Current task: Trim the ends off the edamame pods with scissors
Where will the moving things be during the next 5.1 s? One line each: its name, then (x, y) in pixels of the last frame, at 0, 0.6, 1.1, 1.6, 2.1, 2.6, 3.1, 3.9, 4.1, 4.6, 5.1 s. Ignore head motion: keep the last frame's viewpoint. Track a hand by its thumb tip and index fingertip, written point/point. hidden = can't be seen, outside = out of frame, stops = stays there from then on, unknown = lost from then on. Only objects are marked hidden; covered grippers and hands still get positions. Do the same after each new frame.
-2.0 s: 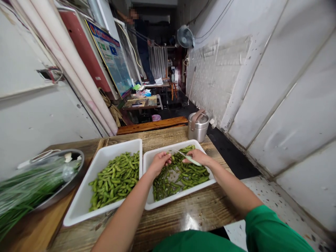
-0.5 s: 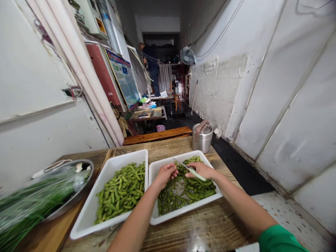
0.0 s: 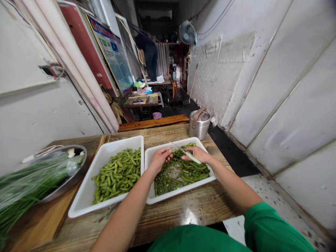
left hand: (172, 151)/(172, 150) (174, 155)/(174, 157) (173, 158)/(176, 156) (184, 162)/(184, 163) (186, 172)/(188, 171) (181, 161)/(181, 160) (175, 155)/(172, 155) (171, 152)/(169, 154) (170, 152)/(167, 153) (174, 155)/(171, 153) (174, 155)/(172, 155)
right hand: (183, 159)/(185, 156) (183, 164)/(187, 165) (185, 160)/(190, 159) (186, 159)/(190, 157) (187, 159)/(189, 155) (186, 159)/(190, 157) (184, 163)/(189, 164) stops

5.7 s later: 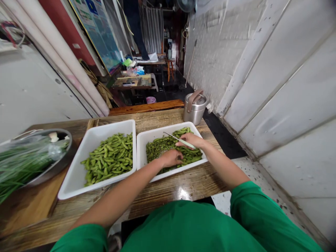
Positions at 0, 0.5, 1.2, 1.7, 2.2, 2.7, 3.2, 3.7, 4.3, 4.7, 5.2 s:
left hand: (182, 165)/(184, 162) (181, 164)/(181, 162) (167, 140)/(166, 141) (164, 138)/(162, 141) (163, 137)/(162, 136) (166, 142)/(166, 140) (175, 145)/(174, 145) (173, 150)/(172, 150) (168, 141)/(166, 142) (166, 142)/(165, 140) (167, 144)/(166, 144)
right hand: (176, 146)/(183, 147) (177, 146)/(183, 146) (176, 149)/(183, 149) (176, 148)/(183, 148) (175, 144)/(178, 149) (173, 151)/(183, 152) (175, 147)/(184, 148) (176, 146)/(184, 146) (175, 149)/(185, 150) (173, 148)/(180, 153) (172, 153)/(182, 154)

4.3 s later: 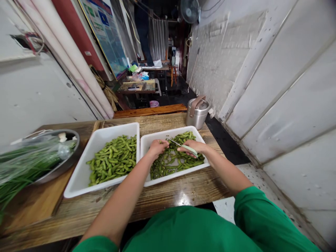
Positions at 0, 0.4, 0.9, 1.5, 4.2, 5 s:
left hand: (171, 143)/(169, 144) (169, 145)/(168, 143) (170, 146)/(169, 146) (170, 148)/(167, 148) (165, 148)/(167, 150) (169, 144)/(168, 144)

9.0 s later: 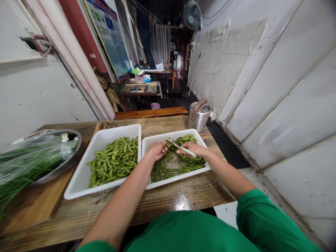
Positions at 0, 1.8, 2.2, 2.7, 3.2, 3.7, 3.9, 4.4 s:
left hand: (168, 142)/(167, 143) (170, 147)/(168, 147) (167, 143)/(165, 143) (168, 144)/(167, 144) (173, 169)/(176, 168) (170, 149)/(170, 152) (169, 147)/(168, 147) (171, 147)/(168, 148)

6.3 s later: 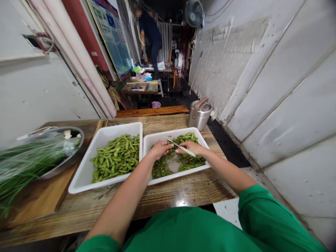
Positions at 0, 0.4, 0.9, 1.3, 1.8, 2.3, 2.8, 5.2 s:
handful of green edamame pods: (169, 144) (169, 145) (166, 144) (164, 143) (162, 142) (165, 143) (162, 140) (134, 132)
left hand: (176, 145)/(173, 148) (176, 146)/(172, 148) (177, 156)/(182, 155) (178, 163)/(182, 161) (167, 142)/(166, 143) (170, 144)/(169, 144) (168, 139)/(164, 142) (138, 133)/(134, 130)

